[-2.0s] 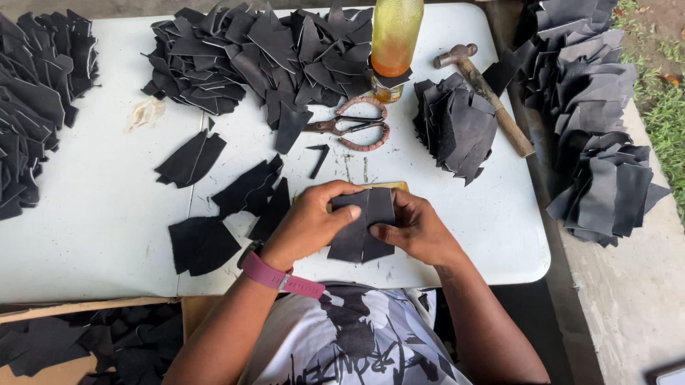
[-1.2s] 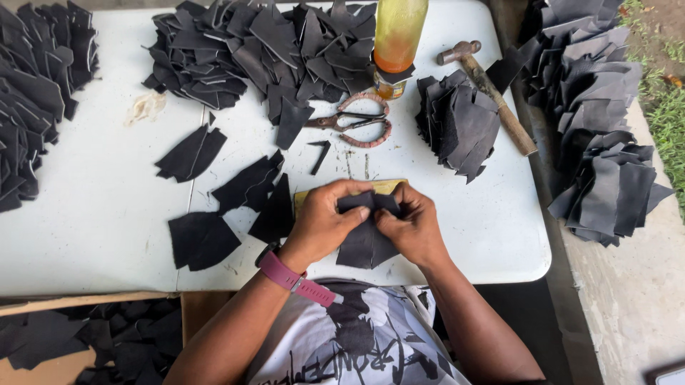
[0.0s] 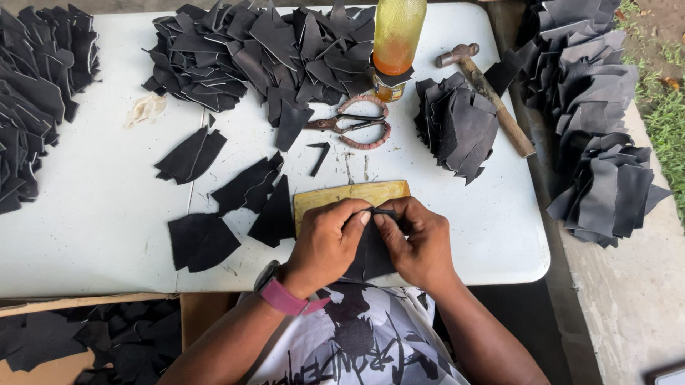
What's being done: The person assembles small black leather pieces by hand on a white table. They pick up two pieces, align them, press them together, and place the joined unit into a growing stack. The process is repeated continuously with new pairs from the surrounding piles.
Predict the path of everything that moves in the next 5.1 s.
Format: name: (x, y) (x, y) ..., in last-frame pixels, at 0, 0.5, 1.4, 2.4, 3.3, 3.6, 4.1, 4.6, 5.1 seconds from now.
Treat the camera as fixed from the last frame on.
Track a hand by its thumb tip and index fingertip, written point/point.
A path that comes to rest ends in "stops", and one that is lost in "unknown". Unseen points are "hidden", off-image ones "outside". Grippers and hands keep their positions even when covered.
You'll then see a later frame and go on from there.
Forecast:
joined rectangular black leather piece: (368, 246) (365, 215) (376, 195) (371, 193) (372, 191) (382, 194) (384, 194) (374, 191) (371, 189)
left hand: (365, 213)/(367, 207) (357, 211)/(361, 198) (368, 223)/(375, 216) (364, 229)/(365, 205) (364, 231)/(356, 199) (370, 225)/(365, 209) (374, 221)/(375, 194) (371, 222)/(346, 154) (368, 223)/(355, 181)
right hand: (380, 219)/(384, 217) (385, 201)/(383, 198) (386, 229)/(377, 213) (381, 230)/(378, 211) (380, 231)/(375, 219) (386, 240)/(380, 226) (393, 222)/(391, 226) (393, 243)/(402, 208) (376, 244)/(370, 213)

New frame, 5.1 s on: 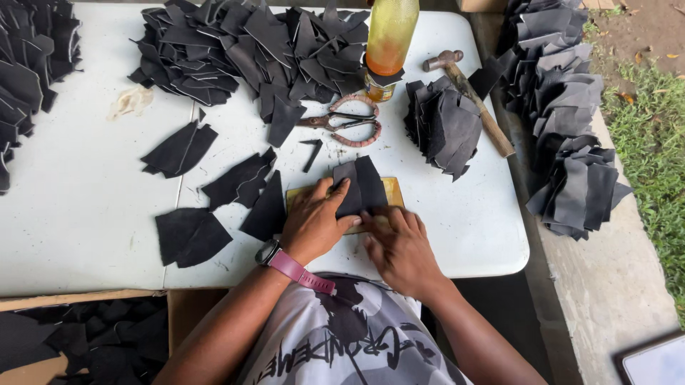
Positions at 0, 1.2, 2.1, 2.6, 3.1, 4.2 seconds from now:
joined rectangular black leather piece: (360, 187) (360, 187) (353, 203) stops
left hand: (356, 221)/(344, 180) (358, 223)/(348, 183) (351, 212)/(350, 190) stops
right hand: (365, 241)/(360, 210) (370, 243)/(362, 210) (362, 209)/(365, 168) (358, 210)/(362, 167) (357, 214)/(367, 160) (362, 225)/(371, 176)

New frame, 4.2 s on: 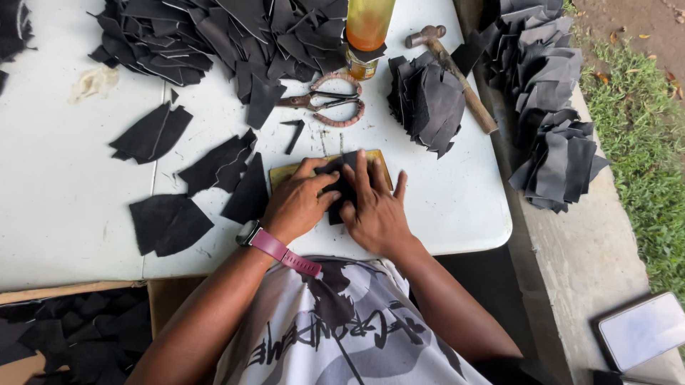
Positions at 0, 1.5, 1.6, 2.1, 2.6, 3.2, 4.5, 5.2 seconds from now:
joined rectangular black leather piece: (342, 188) (349, 190) (347, 197) (349, 198) (364, 194) (447, 122) (443, 133) (443, 133)
narrow jagged black leather piece: (233, 168) (233, 168) (233, 168) (233, 168) (233, 168) (233, 168) (233, 168) (251, 164)
left hand: (337, 197)/(336, 177) (332, 198)/(322, 168) (328, 197)/(319, 176) (341, 177)/(345, 169) (355, 203)/(343, 163) (406, 126)/(414, 122) (199, 183)/(173, 173) (239, 177)/(216, 139)
right hand: (348, 208)/(356, 158) (384, 238)/(392, 198) (387, 228)/(403, 187) (364, 182)/(356, 175) (376, 182)/(373, 187) (465, 120)/(460, 116) (293, 176)/(284, 156) (257, 164)/(259, 153)

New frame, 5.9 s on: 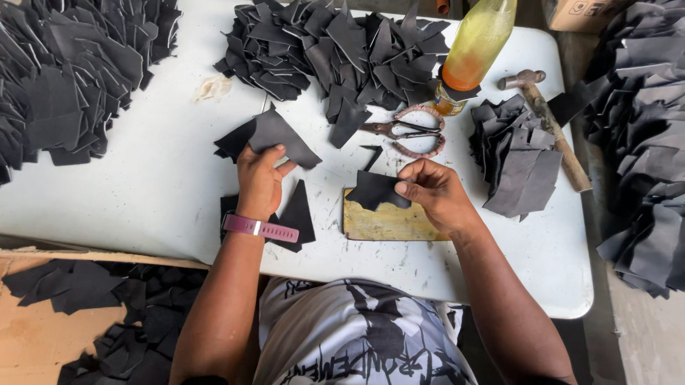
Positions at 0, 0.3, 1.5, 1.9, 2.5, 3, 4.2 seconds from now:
wide tapered black leather piece: (280, 138) (352, 182) (376, 214) (379, 211) (380, 210) (381, 209) (384, 215)
narrow jagged black leather piece: (379, 190) (415, 243) (414, 224) (415, 221) (412, 215) (414, 216) (418, 213)
left hand: (286, 144)/(283, 129) (347, 189)/(344, 160) (375, 234)/(381, 196) (374, 236)/(381, 196) (377, 248)/(382, 197) (377, 248)/(382, 197) (376, 236)/(380, 202)
right hand: (398, 185)/(400, 176) (422, 218)/(417, 181) (417, 194)/(412, 169) (411, 189)/(413, 165) (408, 257)/(420, 210) (420, 264)/(428, 220) (427, 259)/(435, 217)

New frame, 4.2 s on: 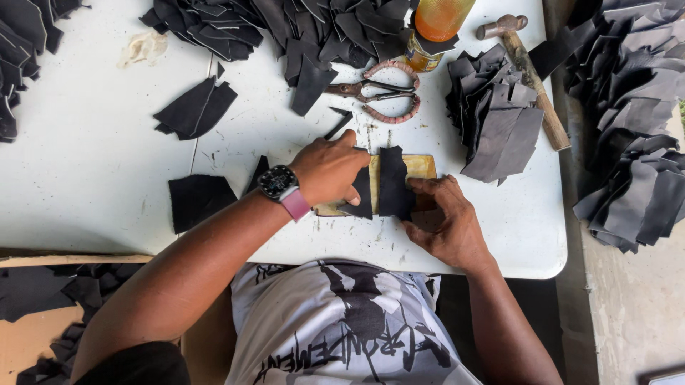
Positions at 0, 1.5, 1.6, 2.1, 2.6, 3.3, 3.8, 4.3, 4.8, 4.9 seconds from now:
wide tapered black leather piece: (359, 187) (356, 185) (356, 184) (356, 184) (356, 185) (356, 183) (372, 196) (368, 195) (366, 205) (365, 204)
narrow jagged black leather piece: (394, 184) (389, 187) (388, 186) (387, 187) (387, 187) (386, 190) (408, 199) (402, 197) (400, 215) (399, 214)
left hand: (352, 208)/(354, 171) (347, 210)/(364, 175) (347, 209)/(364, 175) (347, 211)/(363, 174) (347, 212)/(359, 171) (356, 177)/(349, 151) (380, 187)/(382, 163) (380, 184)/(377, 163) (383, 177)/(390, 167) (380, 177)/(387, 170)
right hand: (406, 228)/(412, 184) (400, 231)/(408, 189) (399, 231)/(406, 188) (396, 232)/(402, 191) (399, 234)/(387, 206) (387, 186)/(402, 156) (400, 192)/(394, 175) (395, 191)/(393, 174) (399, 183)/(397, 176) (399, 184)/(398, 179)

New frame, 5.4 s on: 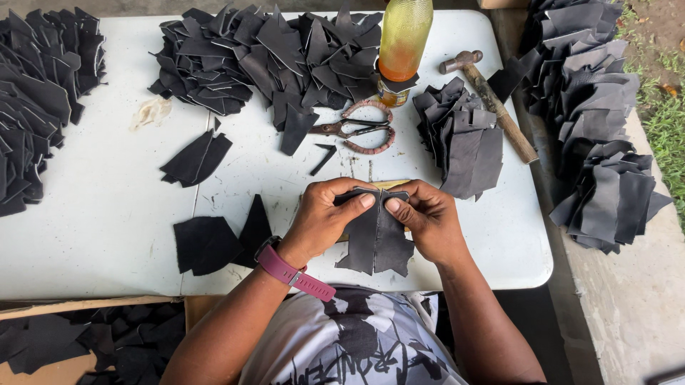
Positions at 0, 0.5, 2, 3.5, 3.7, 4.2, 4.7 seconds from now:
wide tapered black leather piece: (360, 230) (357, 230) (351, 185) stops
narrow jagged black leather piece: (394, 233) (388, 231) (388, 186) (390, 192) (384, 188) (387, 191) (375, 194)
left hand: (372, 199)/(377, 191) (371, 196)/(373, 188) (366, 222)/(363, 190) (373, 215)/(371, 205) (368, 216)/(366, 202) (371, 218)/(368, 202) (358, 215)/(352, 210)
right hand: (390, 204)/(389, 201) (384, 202)/(385, 198) (387, 226)/(384, 210) (382, 215)/(383, 206) (378, 220)/(376, 209) (379, 226)/(375, 222) (364, 220)/(364, 219)

